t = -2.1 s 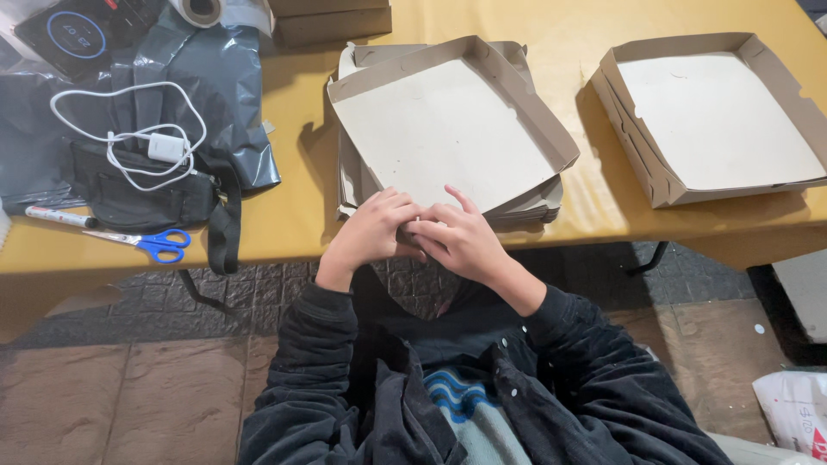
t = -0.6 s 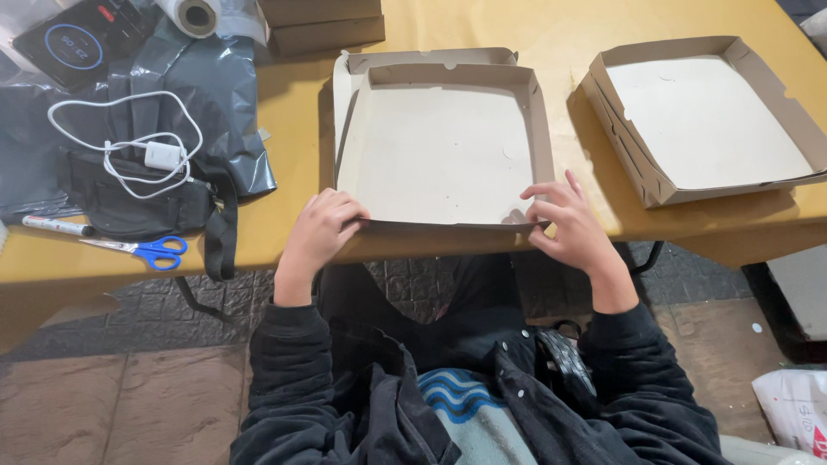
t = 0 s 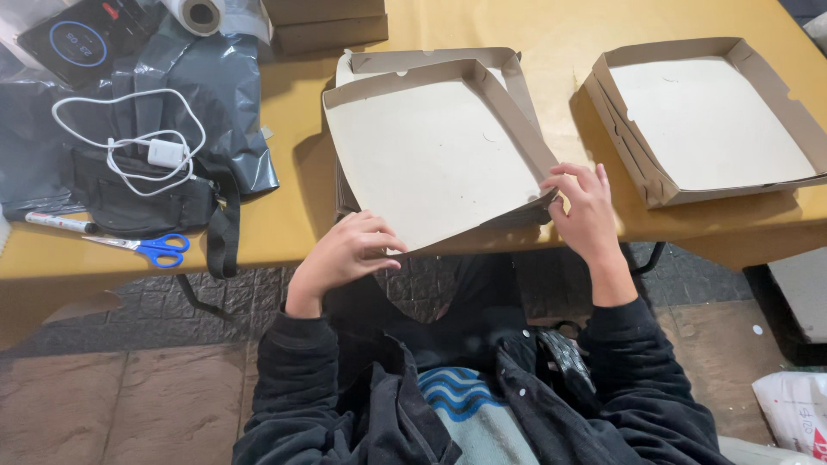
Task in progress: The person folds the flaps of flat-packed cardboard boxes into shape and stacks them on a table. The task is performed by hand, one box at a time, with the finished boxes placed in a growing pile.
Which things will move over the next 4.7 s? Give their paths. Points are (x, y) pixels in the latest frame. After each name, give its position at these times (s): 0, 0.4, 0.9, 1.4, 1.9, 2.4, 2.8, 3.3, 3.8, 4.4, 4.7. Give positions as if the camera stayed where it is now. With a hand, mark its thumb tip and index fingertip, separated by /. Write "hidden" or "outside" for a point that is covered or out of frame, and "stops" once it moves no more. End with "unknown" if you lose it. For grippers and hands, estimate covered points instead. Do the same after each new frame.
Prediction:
brown cardboard box tray with white inside: (434, 152) (436, 152) (438, 139) (439, 140) (439, 138) (429, 151) (450, 153) (474, 151) (585, 125) (716, 96) (731, 100)
left hand: (403, 265)/(402, 253) (394, 261)/(395, 222) (408, 250)/(406, 212) (402, 252)/(408, 220) (410, 258)/(405, 224) (383, 236)/(380, 215) (370, 223)/(361, 215) (408, 230)/(397, 229) (519, 222)/(512, 225) (659, 185)/(676, 183) (680, 173)/(698, 167)
right hand: (555, 199)/(546, 189) (494, 219)/(475, 214) (406, 249)/(391, 241) (404, 255)/(397, 254) (403, 240)/(395, 233) (429, 268)/(432, 252) (529, 243)/(531, 237) (568, 229)/(576, 219) (694, 202)/(712, 195) outside outside

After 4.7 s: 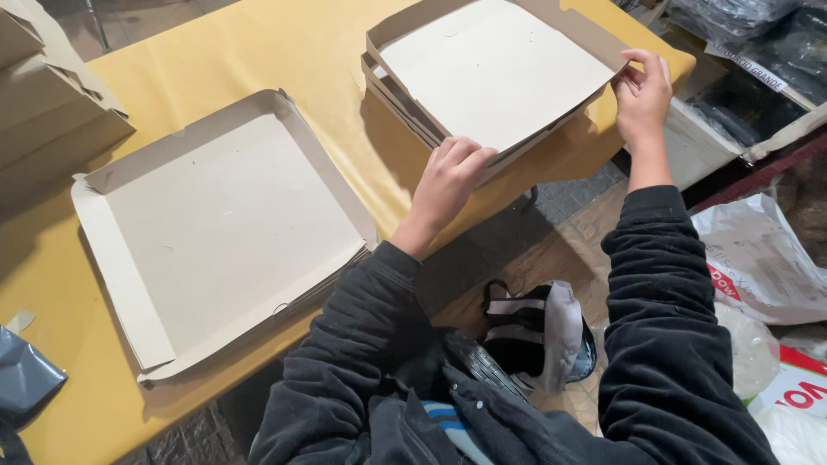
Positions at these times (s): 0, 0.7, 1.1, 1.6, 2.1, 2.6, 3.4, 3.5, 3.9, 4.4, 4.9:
brown cardboard box tray with white inside: (494, 71) (485, 73) (484, 72) (482, 94) stops
brown cardboard box tray with white inside: (222, 232) (222, 232) (222, 232) (222, 232) (222, 232) (223, 238) (217, 247) (218, 245) (216, 248) (209, 265) (184, 298)
left hand: (482, 163)/(491, 154) (480, 164)/(492, 144) (474, 165)/(487, 139) (419, 204)/(426, 178) (342, 274)/(339, 256) (318, 265)/(319, 267) (316, 267)/(314, 267) (316, 270)/(314, 269) (232, 338)/(226, 334) (192, 371)/(192, 368) (264, 397)/(257, 390)
right hand: (621, 76)/(622, 54) (596, 78)/(613, 47) (592, 93)/(610, 51) (549, 105)/(554, 73) (398, 193)/(389, 176) (385, 231)/(365, 225) (359, 235)/(358, 220) (360, 235)/(360, 221) (363, 237)/(359, 231) (370, 234)/(368, 232) (359, 236)/(344, 215)

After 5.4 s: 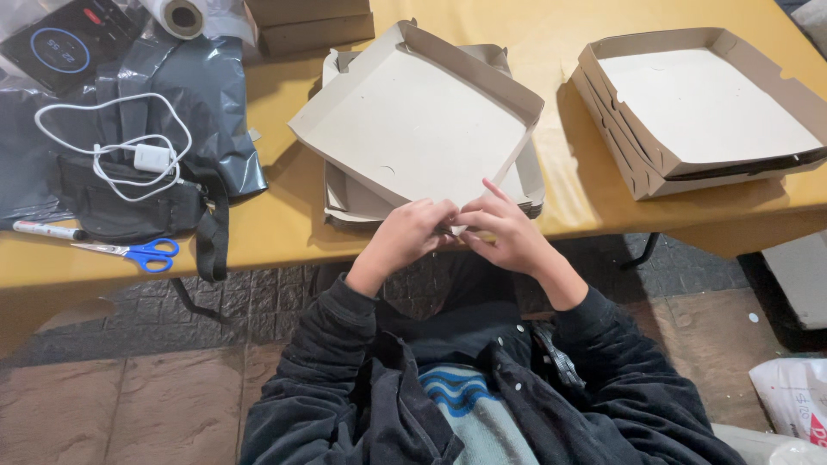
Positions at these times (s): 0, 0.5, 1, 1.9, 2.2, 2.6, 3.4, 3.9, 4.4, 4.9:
brown cardboard box tray with white inside: (420, 125) (420, 121) (419, 121) (438, 143) (437, 145) (427, 149) (429, 137) stops
left hand: (452, 244)/(454, 220) (458, 244)/(461, 204) (454, 246)/(466, 193) (375, 215)/(375, 206) (373, 229)/(373, 226) (403, 257)/(399, 250) (406, 248)/(412, 221) (413, 256)/(411, 230) (418, 261)/(410, 232) (404, 247)/(400, 230)
right hand: (459, 232)/(454, 220) (462, 243)/(455, 237) (452, 231)/(450, 224) (505, 236)/(501, 226) (530, 219)/(523, 212) (524, 198)/(511, 182) (420, 247)/(407, 239) (414, 257)/(404, 250) (409, 246)/(405, 240) (409, 257)/(409, 237)

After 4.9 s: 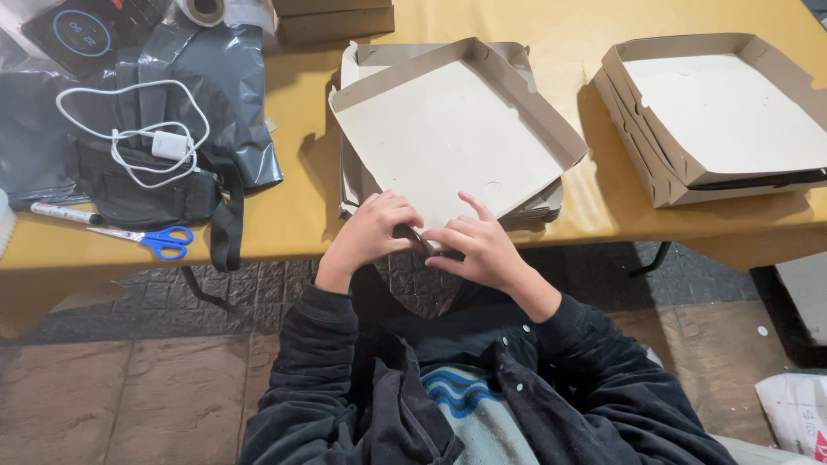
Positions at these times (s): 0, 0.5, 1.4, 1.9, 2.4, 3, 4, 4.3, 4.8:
brown cardboard box tray with white inside: (452, 134) (443, 145) (450, 146) (463, 143) (467, 135) (468, 132) (523, 96) (637, 66) (742, 70)
left hand: (418, 247)/(416, 229) (406, 232)/(407, 222) (383, 241)/(384, 236) (407, 245)/(417, 225) (428, 254)/(437, 207) (431, 256)/(434, 217) (481, 221)/(476, 212) (574, 188)/(575, 179) (697, 162)/(695, 153)
right hand: (424, 257)/(425, 237) (456, 258)/(454, 246) (552, 211)/(551, 204) (505, 221)/(488, 207) (425, 249)/(412, 238) (421, 234)/(415, 227) (565, 185)/(570, 170) (651, 183)/(685, 151) (691, 187)/(723, 162)

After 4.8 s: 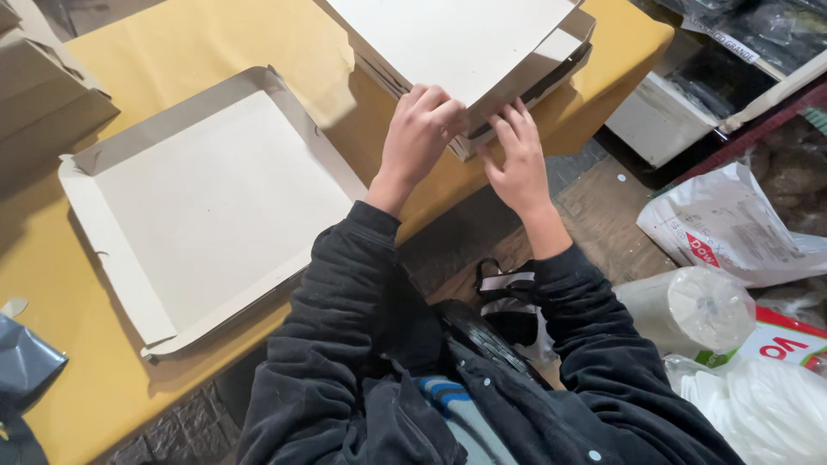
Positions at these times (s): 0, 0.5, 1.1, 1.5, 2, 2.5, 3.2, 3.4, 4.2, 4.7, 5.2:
brown cardboard box tray with white inside: (452, 26) (471, 24) (471, 31) (470, 42) (462, 57) stops
brown cardboard box tray with white inside: (213, 213) (213, 213) (213, 213) (213, 213) (213, 213) (213, 213) (229, 207) (227, 206) (223, 210) stops
left hand: (468, 123)/(460, 117) (486, 102)/(470, 106) (486, 107)/(474, 116) (463, 128)/(464, 112) (334, 233)/(329, 212) (290, 287)/(291, 279) (300, 263)/(298, 257) (326, 250)/(322, 248) (345, 236)/(348, 235) (329, 227)/(334, 222) (335, 224)/(337, 222)
right hand: (478, 144)/(487, 112) (485, 145)/(486, 114) (475, 151)/(471, 129) (458, 151)/(459, 138) (376, 194)/(367, 178) (348, 213)/(334, 206) (379, 208)/(369, 199) (378, 210)/(367, 201) (379, 232)/(368, 226) (380, 207)/(366, 200) (353, 204)/(354, 191)

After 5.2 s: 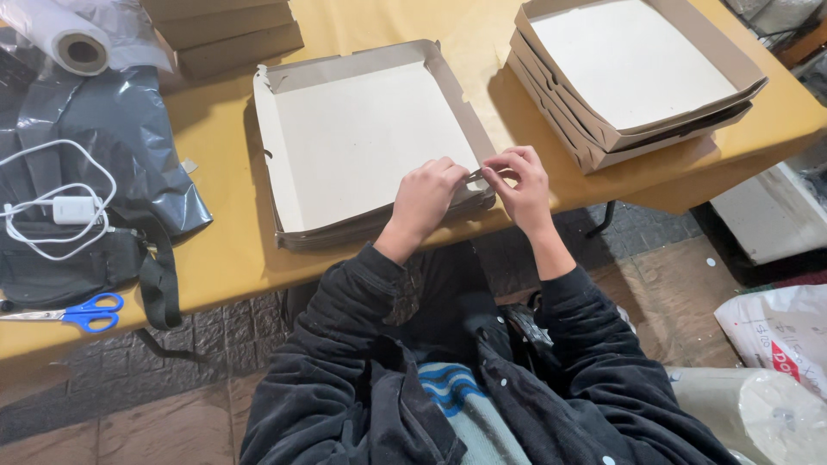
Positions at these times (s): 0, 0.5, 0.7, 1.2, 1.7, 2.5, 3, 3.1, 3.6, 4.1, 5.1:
brown cardboard box tray with white inside: (371, 138) (371, 139) (370, 137) (370, 139) (373, 138) (365, 165) (367, 145) (363, 141) (368, 125) (372, 122) (396, 141)
left hand: (461, 180)/(463, 179) (465, 181)/(471, 181) (464, 185)/(470, 185) (438, 197)/(444, 195) (318, 234)/(318, 233) (395, 288)/(392, 282) (425, 247)/(436, 242) (430, 240)/(437, 235) (439, 222)/(445, 204) (429, 218)/(449, 190) (328, 235)/(330, 234)
right hand: (483, 168)/(488, 157) (484, 171)/(493, 150) (482, 174)/(487, 157) (484, 177)/(485, 162) (479, 186)/(479, 178) (487, 173)/(486, 148) (450, 232)/(440, 222) (448, 240)/(439, 229) (448, 224)/(444, 217) (449, 210)/(437, 207) (491, 198)/(486, 194)

